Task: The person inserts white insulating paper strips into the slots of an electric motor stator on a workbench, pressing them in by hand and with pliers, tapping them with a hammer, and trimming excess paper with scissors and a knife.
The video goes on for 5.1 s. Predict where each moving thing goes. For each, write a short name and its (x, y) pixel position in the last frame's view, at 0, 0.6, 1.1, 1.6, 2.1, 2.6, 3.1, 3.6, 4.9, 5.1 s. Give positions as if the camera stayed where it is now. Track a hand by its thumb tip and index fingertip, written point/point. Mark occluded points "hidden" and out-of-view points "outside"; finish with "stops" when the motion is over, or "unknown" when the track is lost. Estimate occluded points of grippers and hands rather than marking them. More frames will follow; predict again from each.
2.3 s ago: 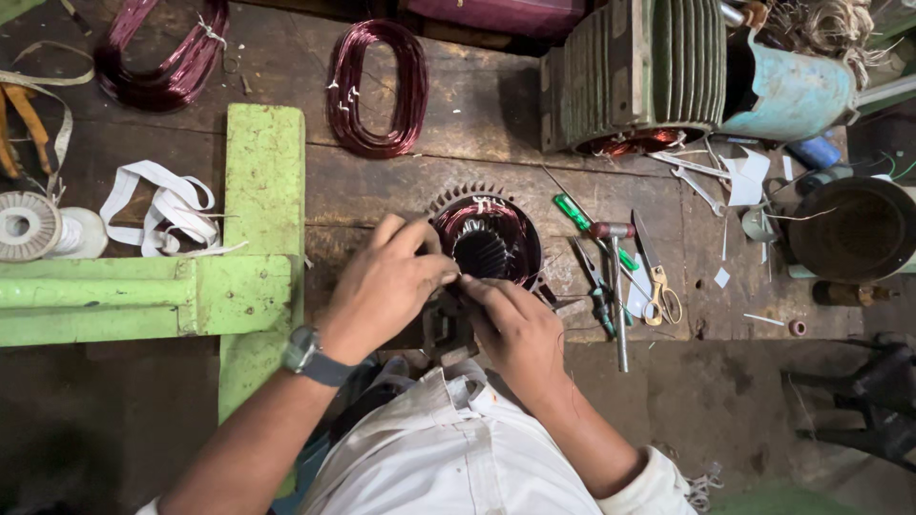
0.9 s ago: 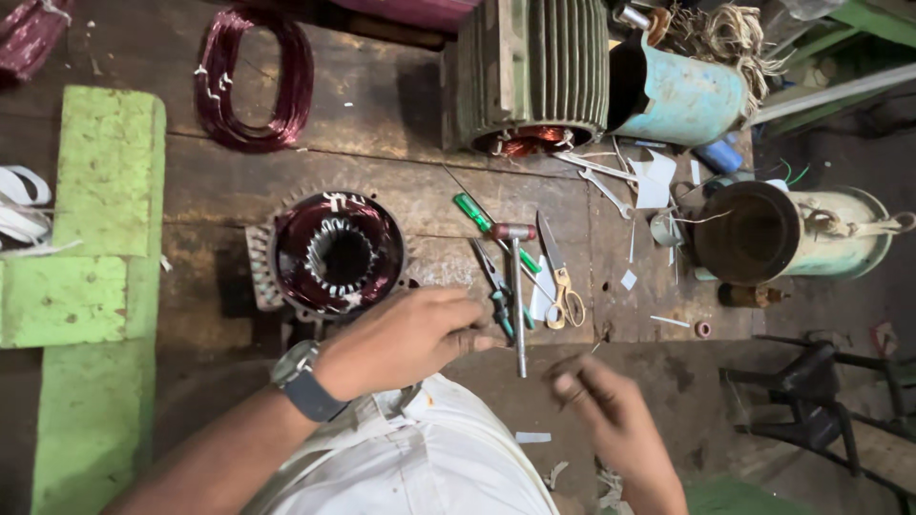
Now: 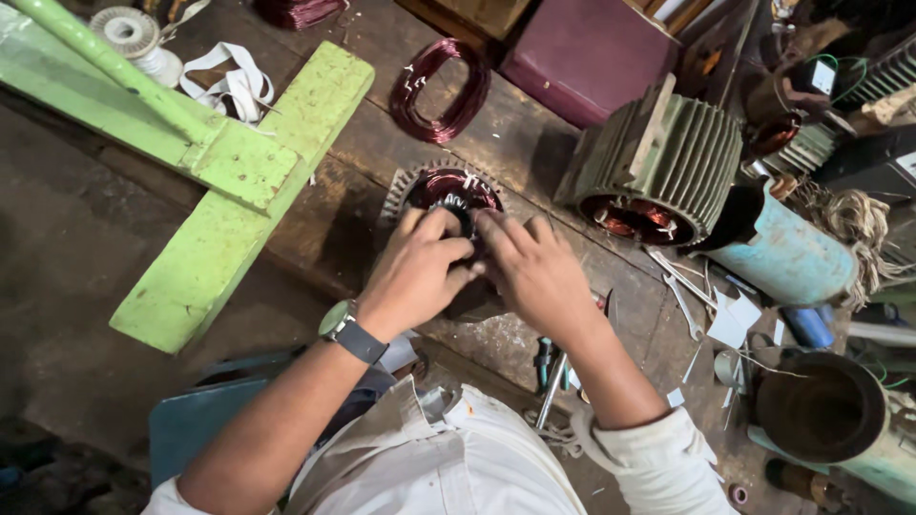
small motor stator with copper windings: (449, 217) (450, 221) (454, 219) (451, 216) (445, 226) (465, 202) (463, 213) (429, 199) (435, 176) (440, 187)
red-headed mallet with metal handle: (552, 386) (552, 386) (552, 386) (552, 386) (552, 386) (552, 386) (552, 386) (552, 386) (562, 316) (596, 325)
left hand: (472, 269)/(465, 256) (480, 262)/(480, 249) (477, 272)/(487, 255) (481, 282)/(489, 238) (432, 288)/(457, 230) (469, 248)/(455, 229) (437, 193)/(430, 148) (376, 168)/(379, 122) (423, 231)/(426, 192) (426, 239)/(430, 202)
right hand: (485, 269)/(484, 231) (503, 270)/(502, 252) (503, 254)/(507, 228) (516, 292)/(523, 253) (484, 305)/(479, 310) (518, 288)/(507, 283) (517, 221)/(542, 235) (509, 205)/(534, 194) (563, 339)/(580, 322) (604, 328)/(615, 312)

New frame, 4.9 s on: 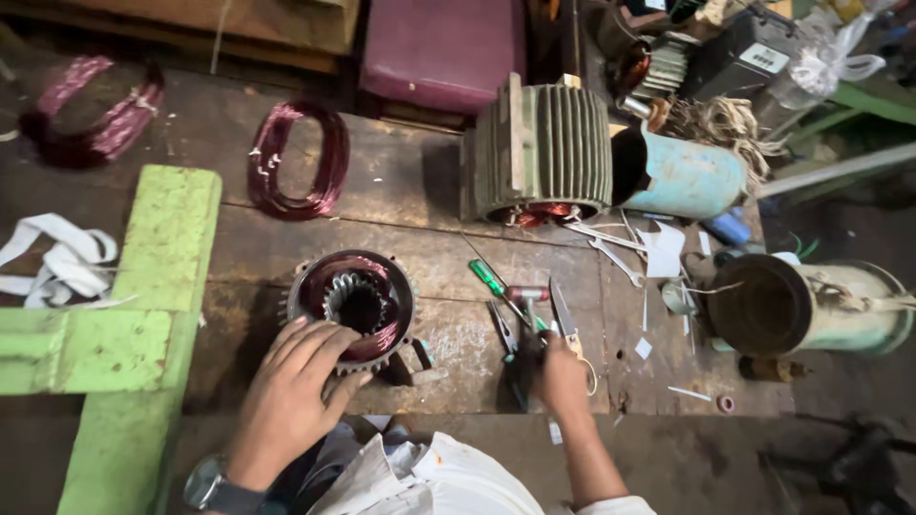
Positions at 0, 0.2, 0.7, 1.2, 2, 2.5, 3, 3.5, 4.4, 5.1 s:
small motor stator with copper windings: (352, 310) (359, 307) (367, 300) (360, 303) (360, 311) (359, 311) (359, 313) (356, 314) stops
red-headed mallet with metal handle: (530, 312) (564, 312) (568, 305) stops
large green-handled screwdriver: (502, 296) (502, 296) (502, 296) (502, 296) (619, 294) (576, 366) (493, 317) (465, 419) (419, 392) (296, 276)
left hand: (366, 374)/(351, 331) (372, 380)/(359, 340) (369, 362)/(371, 342) (321, 371)/(347, 335) (300, 354)/(301, 342) (306, 368)/(302, 330) (306, 373)/(300, 339) (306, 372)/(300, 334) (291, 353)/(291, 333) (298, 372)/(305, 331)
right hand: (541, 356)/(549, 333) (573, 335)/(577, 316) (541, 330)/(543, 309) (548, 321)/(545, 292) (565, 326)/(566, 303) (437, 341)/(451, 332) (385, 314)/(394, 307) (427, 370)/(431, 366) (393, 390)/(388, 381) (355, 320)/(358, 311)

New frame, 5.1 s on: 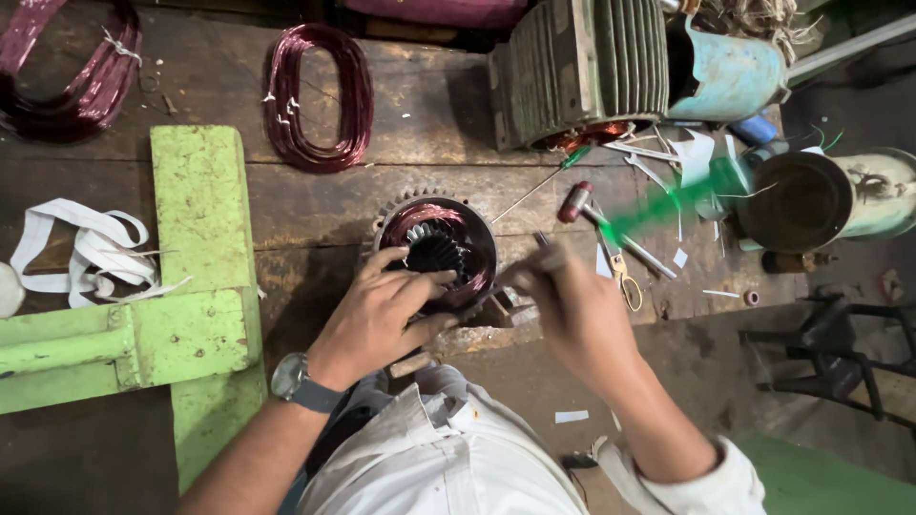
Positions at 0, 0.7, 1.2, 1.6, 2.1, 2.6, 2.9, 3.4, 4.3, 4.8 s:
small motor stator with copper windings: (434, 256) (453, 253) stops
large green-handled screwdriver: (615, 233) (632, 228) (566, 233) (560, 230) (564, 244) stops
green-handled long-nose pliers: (544, 243) (544, 243) (544, 243) (544, 243) (544, 243) (544, 243) (544, 243) (544, 243) (544, 243) (557, 262)
roll of white cloth tape with loose end: (89, 253) (89, 253) (74, 236) (143, 306) (154, 253) (409, 303) outside (621, 433) outside (438, 400)
short piece of white string: (160, 290) hidden hidden (230, 158) hidden hidden hidden hidden hidden (191, 201)
left hand: (449, 324)/(447, 283) (198, 229)/(200, 205) (178, 231)/(163, 231) (254, 197)/(249, 190) (246, 268)/(229, 244) (393, 231)/(383, 228) (747, 398)/(722, 369) (543, 399)/(535, 383) outside (570, 449)/(556, 429)
right hand: (520, 267)/(522, 257) (637, 271)/(641, 265) (590, 265)/(592, 255) (600, 265)/(598, 257) (634, 287)/(635, 276) (681, 269)/(680, 258) (677, 355)/(668, 315) (633, 354)/(628, 340) (711, 504)/(711, 481) (629, 340)/(625, 325)

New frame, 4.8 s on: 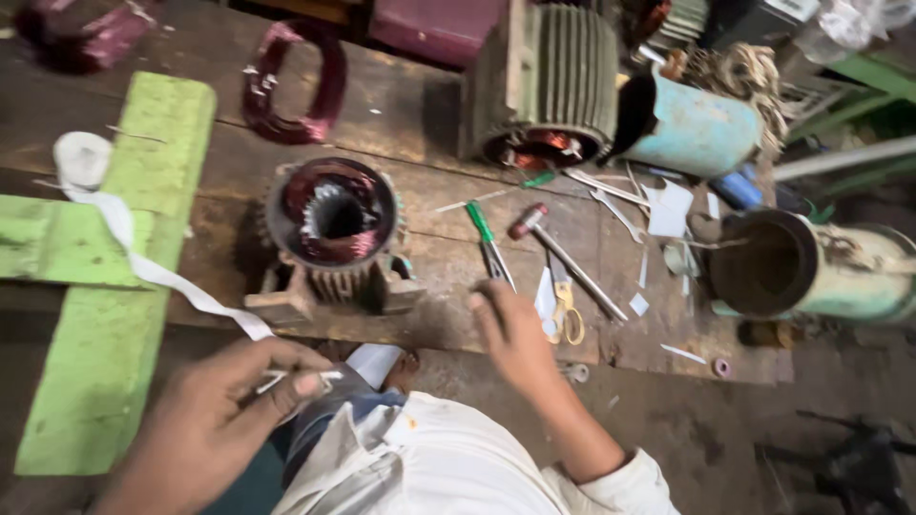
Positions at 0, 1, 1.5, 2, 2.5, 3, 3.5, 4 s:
green-handled long-nose pliers: (495, 279) (574, 315) (500, 347) (427, 282) (478, 354) (432, 333) (479, 353) (408, 278)
roll of white cloth tape with loose end: (136, 250) (25, 159) (10, 151) (17, 160) outside outside outside (3, 139)
left hand: (317, 379)/(323, 363) (319, 234)/(335, 234) (304, 225)/(316, 239) (312, 225)/(324, 234) (208, 201)/(215, 213) (236, 182)/(244, 184) (277, 183)/(281, 189) (301, 222)/(328, 226)
right hand: (474, 316)/(475, 301) (488, 332)/(486, 289) (413, 341)/(427, 281) (379, 250)/(338, 204) (452, 338)/(415, 280) (392, 339)/(386, 260) (435, 350)/(444, 295) (397, 274)/(365, 217)

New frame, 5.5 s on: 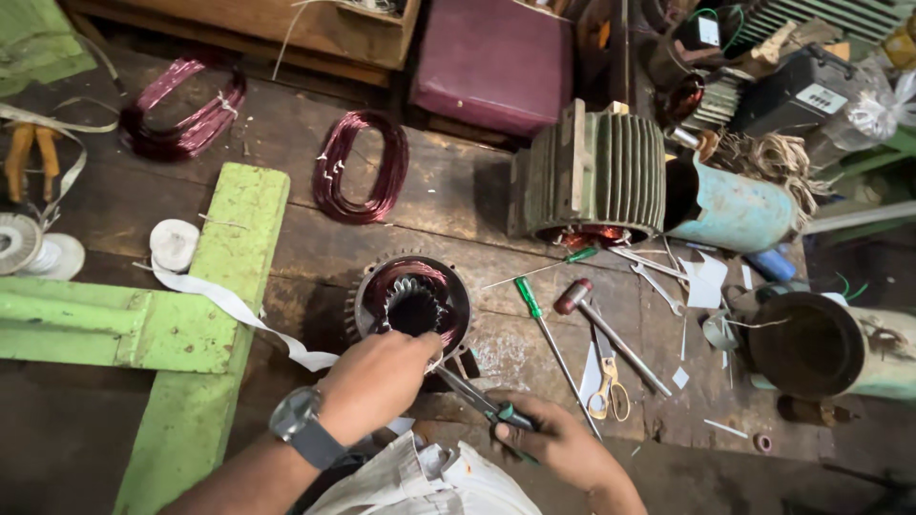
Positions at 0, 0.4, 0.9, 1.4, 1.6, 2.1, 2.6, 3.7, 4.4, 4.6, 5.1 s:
red-headed mallet with metal handle: (611, 333) (611, 333) (611, 333) (611, 333) (611, 333) (611, 333) (607, 326) (512, 383) (492, 381) (612, 286) (557, 353)
green-handled long-nose pliers: (491, 409) (553, 414) (540, 357) (537, 367) stops
roll of white cloth tape with loose end: (215, 292) (239, 300) (282, 321) (292, 333) (289, 321) (287, 332) (299, 333) (247, 323) stops
left hand: (415, 360)/(434, 350) (433, 360)/(437, 355) (462, 387)/(458, 352) (453, 357)/(451, 339) (441, 352)/(438, 333) (456, 328)/(438, 337) (454, 356)/(440, 337) (370, 369)/(363, 356) (366, 369)/(361, 362) (365, 373)/(363, 365) (374, 368)/(360, 359)
right hand: (496, 433)/(485, 400) (583, 446)/(559, 412) (560, 383)/(565, 353) (478, 416)/(471, 392) (488, 448)/(480, 425) (461, 448)/(465, 433) (604, 330)/(612, 311) (511, 417)/(520, 415) (491, 358)/(476, 328) (512, 326)/(500, 293) (551, 377)/(537, 326)

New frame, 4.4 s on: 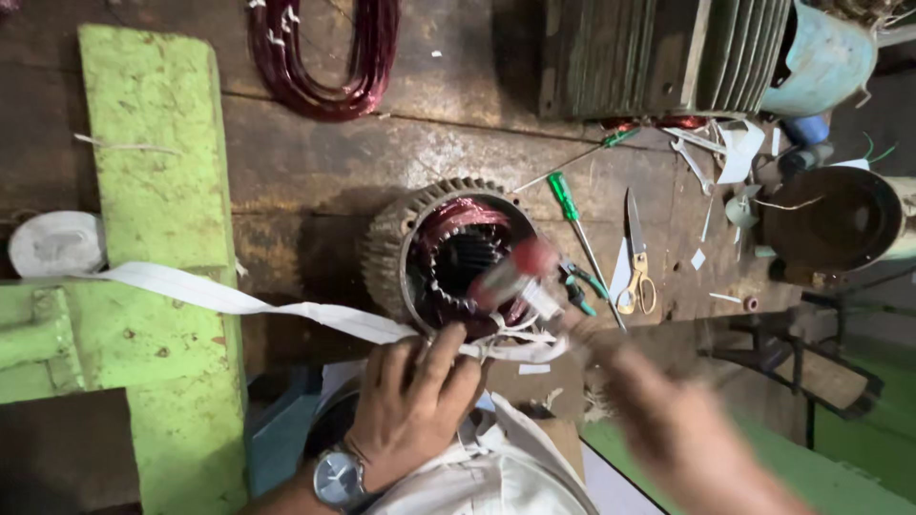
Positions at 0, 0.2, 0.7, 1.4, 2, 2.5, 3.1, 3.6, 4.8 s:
small motor stator with copper windings: (461, 260) (463, 263) (459, 263) (478, 248) (481, 247) (477, 230) (457, 239) stops
red-headed mallet with metal handle: (551, 308) (711, 205) (622, 271) (594, 251) stops
roll of white cloth tape with loose end: (265, 306) (265, 306) (265, 306) (311, 330) (330, 325) (358, 322) (390, 337) (340, 335) (233, 332)
left hand: (472, 373)/(464, 366) (469, 376)/(464, 365) (482, 371)/(463, 363) (599, 338)/(551, 346) (604, 332)/(552, 337) (564, 310)/(551, 314) (592, 378)/(588, 377) (591, 436)/(570, 423) (520, 404)/(536, 389)
right hand: (648, 359)/(631, 328) (696, 334)/(673, 286) (704, 363)/(686, 303) (601, 340)/(604, 306) (603, 379)/(598, 349) (606, 437)/(603, 431) (627, 492)/(627, 463) (584, 368)/(567, 343) (538, 394)/(549, 375)

